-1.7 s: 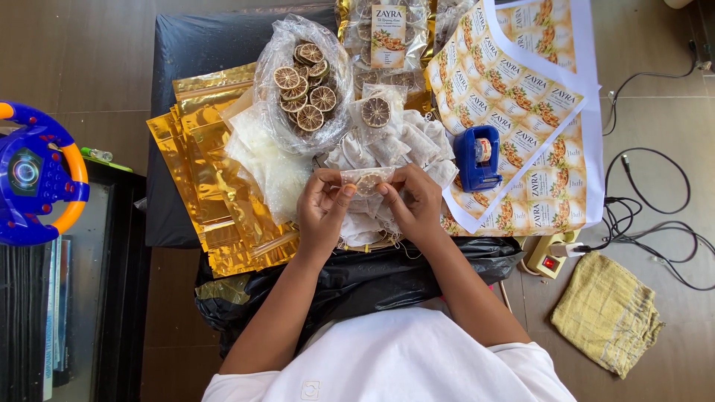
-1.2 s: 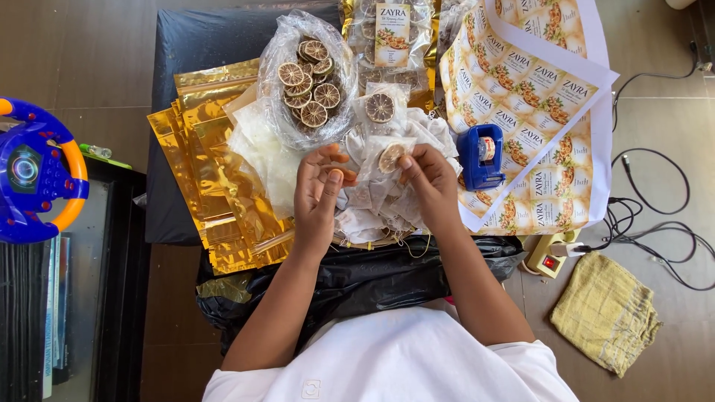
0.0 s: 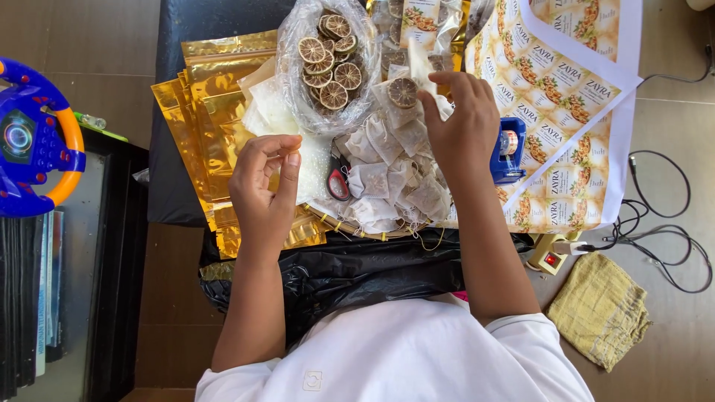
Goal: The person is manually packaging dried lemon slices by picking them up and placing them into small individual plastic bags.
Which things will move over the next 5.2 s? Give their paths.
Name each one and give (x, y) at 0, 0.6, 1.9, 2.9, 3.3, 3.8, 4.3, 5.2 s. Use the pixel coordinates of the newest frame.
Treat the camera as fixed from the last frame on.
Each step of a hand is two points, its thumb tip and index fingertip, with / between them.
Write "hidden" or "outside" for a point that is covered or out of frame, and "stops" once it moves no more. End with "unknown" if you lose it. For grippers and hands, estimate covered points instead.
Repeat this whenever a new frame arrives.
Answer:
small clear dotted plastic bag: hidden hidden (334, 150) (376, 150) (394, 158) (389, 157) (388, 162) (388, 166)
left hand: (293, 153)/(297, 144) (298, 157)/(308, 142) (343, 157)/(323, 119) (371, 157)/(367, 145) (401, 164)/(389, 158) (389, 162)/(381, 159) (383, 166)/(378, 156) (389, 165)/(384, 163)
right hand: (421, 91)/(434, 81) (315, 168)/(318, 150) (350, 152)/(351, 145) (396, 163)/(406, 149) (417, 157)/(429, 140) (410, 161)/(410, 160) (407, 165)/(402, 167) (396, 180)/(399, 176)

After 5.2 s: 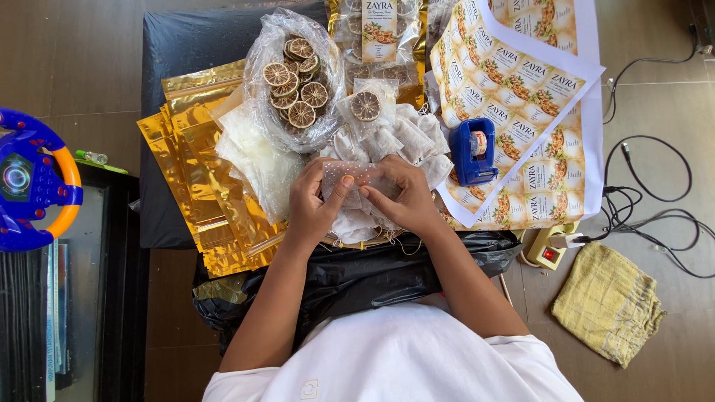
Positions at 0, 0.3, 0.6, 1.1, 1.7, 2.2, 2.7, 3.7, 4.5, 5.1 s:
small clear dotted plastic bag: (351, 176) (350, 176) (332, 167) (309, 157) (307, 162) (327, 180) (343, 177) stops
white tea bag: hidden hidden hidden hidden (357, 147) (384, 146) (392, 155) (381, 171) (367, 177) (354, 176)
left hand: (350, 175)/(348, 174) (346, 174)/(347, 174) (321, 168)/(326, 169) (291, 169)/(289, 158) (287, 171)/(283, 159) (320, 181)/(323, 177) (341, 176)/(342, 181) (337, 174)/(331, 184) (350, 179)/(345, 176) (349, 179)/(337, 155)
right hand: (359, 188)/(363, 185) (357, 184)/(363, 186) (368, 157)/(361, 161) (372, 163)/(367, 152) (367, 155)/(367, 149) (379, 157)/(383, 151) (387, 166)/(386, 156) (380, 175)/(392, 154) (375, 174)/(394, 168) (365, 190)/(377, 175)

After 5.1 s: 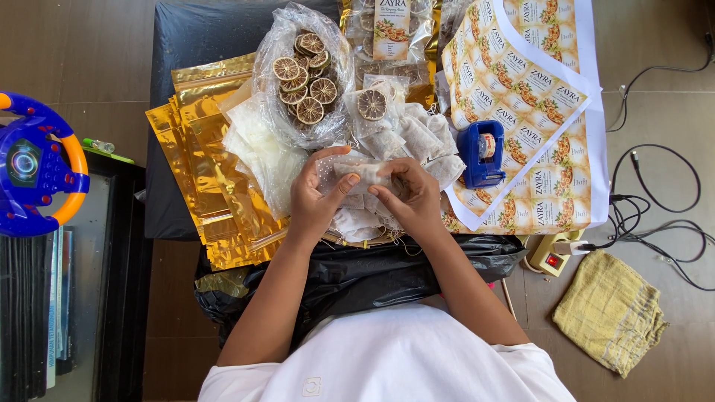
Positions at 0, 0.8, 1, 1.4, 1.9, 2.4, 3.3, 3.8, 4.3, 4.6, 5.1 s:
white tea bag: (361, 174) (347, 176) (345, 176) (347, 184) (350, 184) (353, 180) (349, 187) stops
left hand: (356, 176)/(345, 152) (364, 185)/(347, 162) (364, 185)/(342, 168) (361, 187)/(338, 180) (368, 193)/(353, 168) (362, 189)/(355, 167) (366, 199)/(358, 173) (364, 194)/(354, 173) (363, 194)/(354, 176) (363, 194)/(354, 174) (361, 192)/(352, 171)
right hand: (372, 188)/(384, 173) (365, 191)/(362, 183) (370, 185)/(374, 179) (364, 192)/(368, 180) (375, 181)/(374, 177) (368, 187)/(369, 177) (372, 198)/(373, 189) (369, 192)/(371, 180) (375, 187)/(365, 180) (369, 193)/(362, 182) (366, 192)/(367, 177)

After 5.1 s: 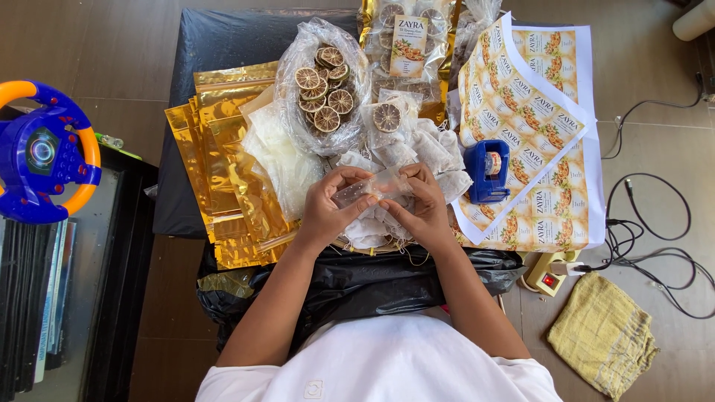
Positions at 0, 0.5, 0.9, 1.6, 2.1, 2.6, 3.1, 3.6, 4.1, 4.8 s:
small clear dotted plastic bag: (372, 190) (372, 186) (371, 187) (365, 172) (355, 171) (354, 172) (351, 166) (361, 172) (369, 171) (373, 170)
white tea bag: (362, 192) (365, 187) (366, 188) (363, 172) (356, 172) (355, 173) (351, 167) (357, 174) (362, 174) (363, 171)
dried lemon slice: hidden hidden hidden (338, 100) (338, 100) (337, 107) (376, 155) (380, 170) (375, 174) (373, 174)
left hand: (375, 198)/(368, 178) (374, 197)/(364, 175) (375, 200)/(366, 178) (362, 185)/(354, 171) (354, 184)/(349, 170) (353, 185)/(344, 168) (353, 176)/(333, 148) (362, 179)/(340, 147) (354, 176)/(357, 158) (360, 180)/(361, 162)
right hand: (380, 199)/(382, 185) (382, 196)/(397, 191) (380, 196)/(384, 192) (381, 174)/(386, 163) (341, 115)/(342, 103) (339, 111)/(341, 105) (386, 154)/(379, 148) (367, 190)/(380, 160) (382, 173)/(383, 169) (374, 184)/(389, 171)

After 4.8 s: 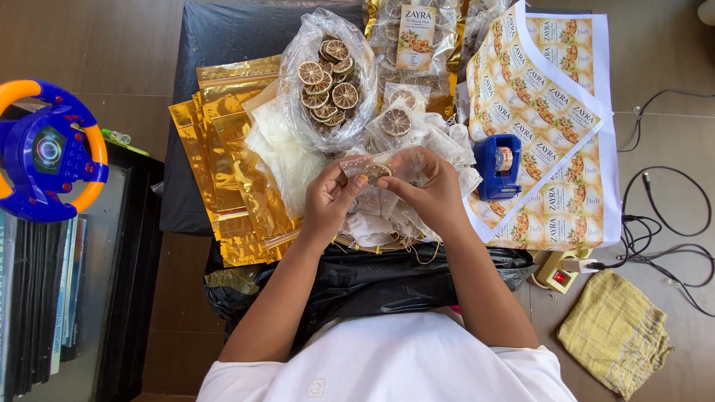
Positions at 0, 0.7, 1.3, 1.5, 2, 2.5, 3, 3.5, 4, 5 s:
small clear dotted plastic bag: (378, 168) (377, 168) (377, 171) (377, 171) (373, 177) (378, 175) (372, 183) (390, 170) (386, 171) (391, 176)
white tea bag: (368, 169) (367, 169) (366, 173) (366, 173) (364, 179) (374, 180) (370, 187) (385, 179) (383, 178) (390, 183)
dried lemon slice: (378, 172) (377, 173) (369, 177) (370, 176) (370, 180) (380, 179) (375, 181) (388, 175) (390, 177) (392, 181)
left hand: (364, 178)/(366, 159) (361, 173)/(368, 156) (373, 186)/(369, 159) (372, 186)/(368, 160) (372, 189)/(365, 166) (373, 182)/(370, 173) (375, 193)/(371, 174) (392, 187)/(395, 170) (384, 187)/(389, 176) (381, 182)/(387, 175)
right hand: (379, 182)/(394, 168) (376, 182)/(390, 168) (380, 181)/(387, 175) (378, 182)/(384, 173) (382, 182)/(382, 177) (394, 173)/(393, 171) (372, 208)/(372, 183) (399, 183)/(391, 175) (394, 184)/(387, 171) (405, 187)/(425, 156)

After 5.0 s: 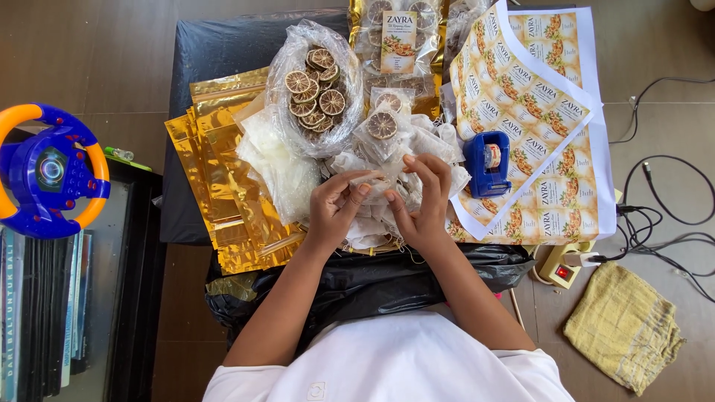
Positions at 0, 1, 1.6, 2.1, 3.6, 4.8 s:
right hand: (389, 188)/(406, 157) (392, 182)/(394, 180) (390, 181)/(393, 181) (390, 180)/(394, 182) (399, 179)/(395, 175) (399, 178)/(398, 173)

